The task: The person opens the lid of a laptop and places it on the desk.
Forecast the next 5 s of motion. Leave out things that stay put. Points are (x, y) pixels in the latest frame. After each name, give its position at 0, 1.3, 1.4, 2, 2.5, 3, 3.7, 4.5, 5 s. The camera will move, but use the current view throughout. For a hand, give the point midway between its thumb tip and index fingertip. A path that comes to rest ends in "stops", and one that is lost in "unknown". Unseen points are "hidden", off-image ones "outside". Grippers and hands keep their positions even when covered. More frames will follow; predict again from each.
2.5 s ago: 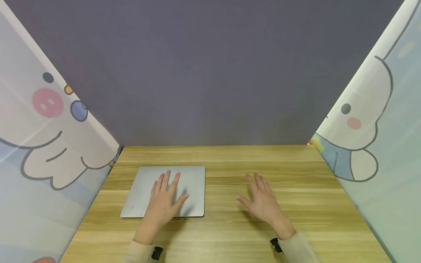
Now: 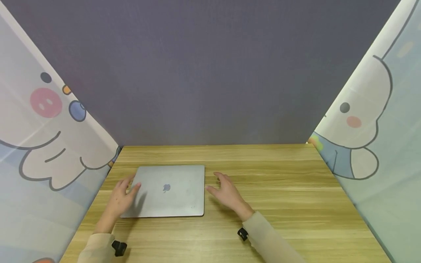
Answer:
silver Apple laptop: (166, 189) (167, 190) (167, 190) (167, 189) (166, 190) (168, 191) (174, 190) (187, 186) (197, 184)
left hand: (131, 182) (131, 186) (131, 186) (130, 186) (128, 191) (127, 194) (133, 193) (148, 187) (157, 185)
right hand: (209, 182) (199, 185) (198, 186) (197, 185) (199, 189) (202, 190) (209, 188) (224, 182) (234, 181)

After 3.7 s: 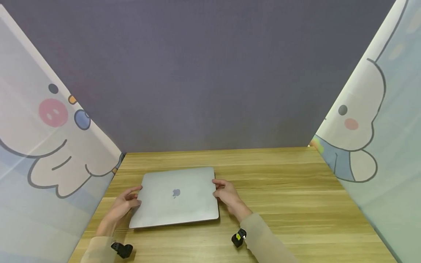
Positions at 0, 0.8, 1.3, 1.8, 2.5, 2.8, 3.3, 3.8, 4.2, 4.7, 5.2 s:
silver Apple laptop: (176, 195) (190, 191) (199, 189) (209, 188) (219, 190) (222, 191) stops
left hand: (136, 198) (151, 193) (159, 190) (170, 189) (181, 189) (185, 191) (187, 193) stops
right hand: (212, 192) (226, 186) (236, 185) (246, 183) (256, 185) (259, 187) stops

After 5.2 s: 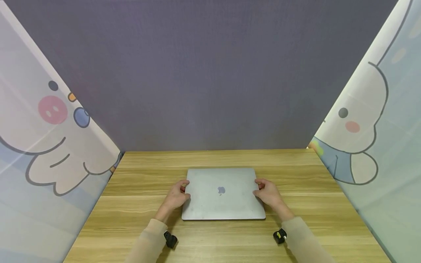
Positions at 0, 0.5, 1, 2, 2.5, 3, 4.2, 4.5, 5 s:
silver Apple laptop: (222, 192) (222, 194) (221, 197) (221, 201) stops
left hand: (187, 193) (187, 195) (185, 198) (184, 203) (184, 203) (183, 204) (185, 205) stops
right hand: (256, 191) (256, 192) (257, 194) (258, 202) (257, 203) (256, 204) (259, 208) (258, 207) (251, 210)

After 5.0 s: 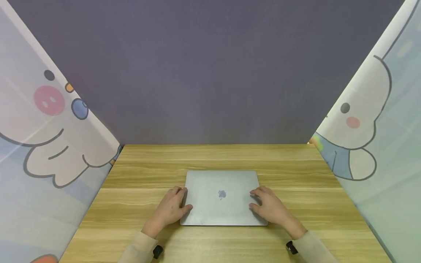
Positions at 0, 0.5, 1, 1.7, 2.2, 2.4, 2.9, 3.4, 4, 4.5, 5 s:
left hand: (186, 201) (187, 207) (188, 212) stops
right hand: (251, 204) (244, 212) (240, 218) (240, 220) (240, 222) (241, 222) (243, 223) (243, 222) (243, 223) (242, 221) (242, 219)

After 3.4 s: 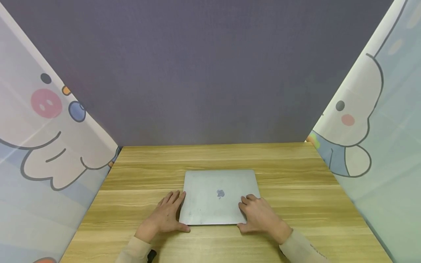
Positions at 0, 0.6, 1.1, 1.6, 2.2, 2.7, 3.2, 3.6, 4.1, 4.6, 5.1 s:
right hand: (241, 221) (241, 221) (241, 219) (241, 218) (240, 216) (240, 214) (241, 212) (241, 210) (241, 207) (242, 203) (243, 200)

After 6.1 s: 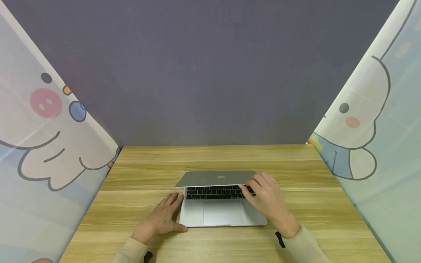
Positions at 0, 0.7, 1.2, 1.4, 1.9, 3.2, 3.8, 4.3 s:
silver Apple laptop: (221, 195) (221, 195) (221, 195) (221, 195) (221, 194) (221, 190) (221, 187) (222, 184)
right hand: (244, 188) (243, 179) (243, 174) (242, 174) (242, 172) (240, 161) (239, 153) (238, 146)

